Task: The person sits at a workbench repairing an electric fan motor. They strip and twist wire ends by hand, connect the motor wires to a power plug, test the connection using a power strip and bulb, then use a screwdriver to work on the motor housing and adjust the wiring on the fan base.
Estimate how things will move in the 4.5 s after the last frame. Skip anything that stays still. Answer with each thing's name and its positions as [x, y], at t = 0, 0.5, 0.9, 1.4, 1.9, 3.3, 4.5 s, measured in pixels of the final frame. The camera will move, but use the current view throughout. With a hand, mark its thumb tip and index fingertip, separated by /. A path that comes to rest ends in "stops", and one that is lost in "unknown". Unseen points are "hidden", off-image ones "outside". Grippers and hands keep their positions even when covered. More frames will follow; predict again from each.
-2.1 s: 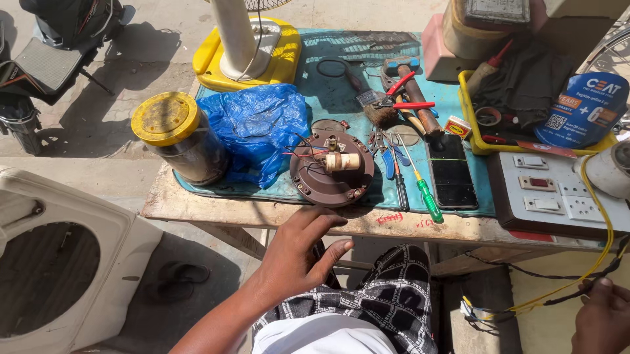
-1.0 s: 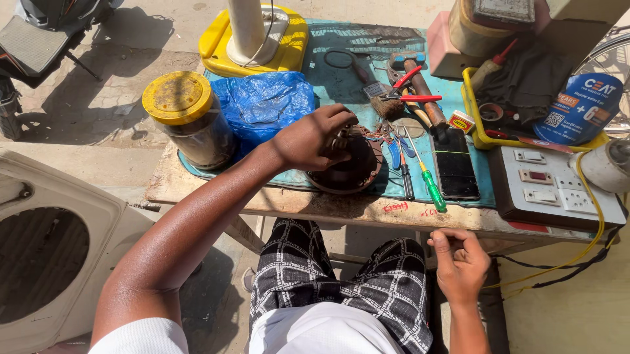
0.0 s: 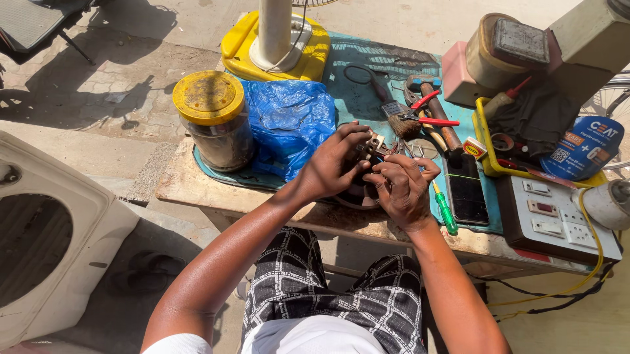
left hand: [368, 164]/[369, 133] [366, 171]/[363, 169] [366, 175]/[365, 166] [359, 177]/[360, 171] [351, 179]/[357, 174] [364, 161]/[380, 137] [364, 175]/[378, 139]
right hand: [370, 175]/[384, 171] [374, 175]/[380, 172] [374, 174]/[384, 169] [372, 179]/[373, 170] [368, 176]/[370, 172] [369, 174]/[372, 173] [372, 172]/[374, 164]

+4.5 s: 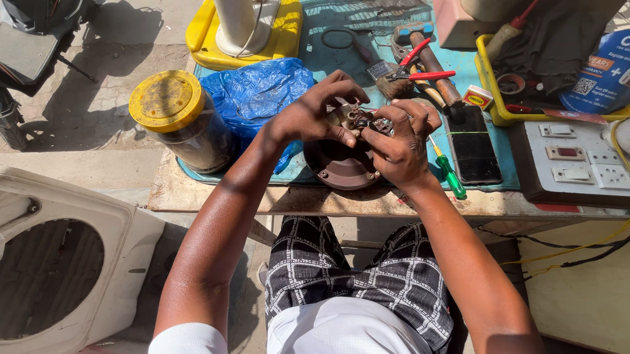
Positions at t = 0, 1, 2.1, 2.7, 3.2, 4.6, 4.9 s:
black-handled screwdriver with orange collar: hidden [415, 152] [397, 184] [397, 186] [397, 187] [402, 189] [401, 192]
left hand: [355, 148]/[364, 106] [366, 139]/[366, 114] [365, 124]/[361, 118] [367, 124]/[364, 117] [367, 124]/[363, 118] [375, 125]/[374, 115] [375, 128]/[375, 119]
right hand: [365, 143]/[364, 135] [419, 164]/[428, 151] [403, 198]/[407, 195] [398, 200]/[403, 196] [399, 201]/[403, 197] [401, 200]/[415, 193] [404, 193]/[402, 194]

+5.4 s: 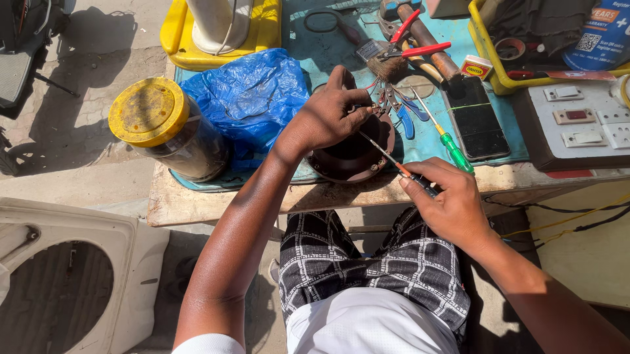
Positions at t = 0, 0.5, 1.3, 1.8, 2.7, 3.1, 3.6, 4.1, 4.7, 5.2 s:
round brown fan motor with capacitor and wires: [349, 143] [349, 141] [349, 144] [349, 143] [346, 141] [345, 133] [346, 134] [347, 133] [351, 126] [352, 121]
black-handled screwdriver with orange collar: [406, 172] [401, 165] [396, 168] [398, 164] [392, 162] [430, 132] hidden hidden hidden hidden
left hand: [370, 111]/[370, 100] [368, 113]/[369, 101] [367, 117]/[369, 108] [367, 115]/[370, 105] [362, 113]/[365, 104] [364, 108]/[371, 83] [363, 133]/[362, 82] [381, 125]/[382, 99] [375, 115]/[382, 89] [382, 93]/[373, 73]
right hand: [405, 181]/[401, 171] [404, 182]/[404, 167] [404, 187]/[406, 167] [414, 182]/[409, 161] [401, 181]/[399, 160] [433, 142]/[435, 134] [391, 111]/[397, 96] [390, 114]/[388, 102] [389, 114]/[395, 97] [396, 112]/[398, 103]

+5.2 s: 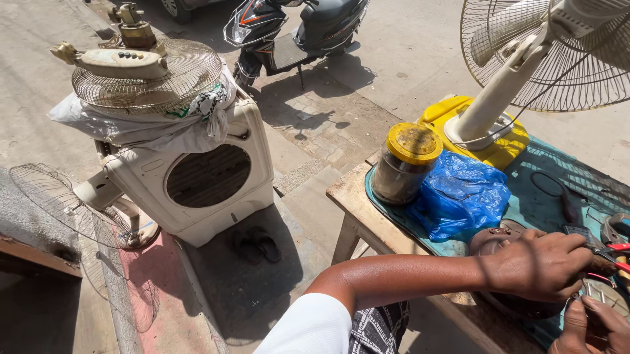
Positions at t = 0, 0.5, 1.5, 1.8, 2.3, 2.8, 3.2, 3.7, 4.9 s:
left hand: [584, 287]/[589, 264] [571, 288]/[573, 272] [541, 285]/[535, 277] [539, 277]/[543, 260] [529, 280]/[575, 267] [527, 279]/[572, 262] [524, 276]/[567, 262] [519, 276]/[563, 261] [520, 293]/[559, 285]
right hand: [574, 313]/[582, 308] [552, 303]/[560, 280] [552, 296]/[554, 290] [553, 294]/[559, 289] [548, 284]/[556, 282] [543, 294]/[548, 291] [540, 290]/[546, 294] [534, 286]/[541, 290] outside

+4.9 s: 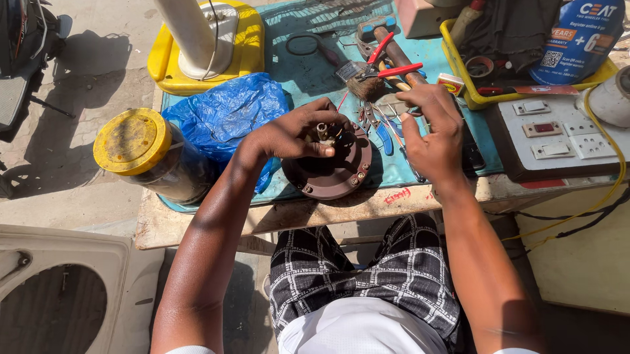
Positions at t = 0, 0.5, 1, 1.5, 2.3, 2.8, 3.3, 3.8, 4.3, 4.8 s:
black-handled screwdriver with orange collar: [413, 164] [399, 152] [389, 181] [386, 180] [387, 180] [386, 180] [391, 180] [389, 184] [381, 183] [378, 176]
left hand: [333, 160]/[348, 127] [338, 141]/[346, 130] [333, 139]/[338, 136] [332, 138]/[338, 135] [332, 137]/[338, 134] [334, 137]/[339, 136] [340, 137]/[345, 132] [336, 119]/[347, 133] [340, 128]/[346, 130] [342, 128]/[343, 133]
right hand: [403, 117]/[400, 100] [406, 161]/[406, 147] [402, 195]/[408, 187] [394, 194]/[401, 185] [396, 193]/[403, 184] [397, 186]/[406, 180] [390, 191]/[408, 182] [385, 194]/[399, 185] [388, 195]/[394, 186] [397, 194]/[390, 174]

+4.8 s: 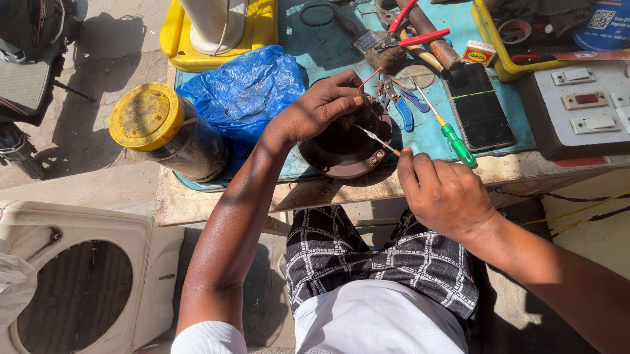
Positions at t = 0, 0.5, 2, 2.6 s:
black-handled screwdriver with orange collar: [398, 153] [400, 151] [419, 109] hidden
left hand: [360, 102]/[361, 108] [363, 104]/[365, 107] [366, 82]/[361, 48] [381, 100]/[385, 93]
right hand: [418, 172]/[411, 151] [421, 168]/[414, 147] [418, 115]/[420, 101] [398, 100]/[398, 92]

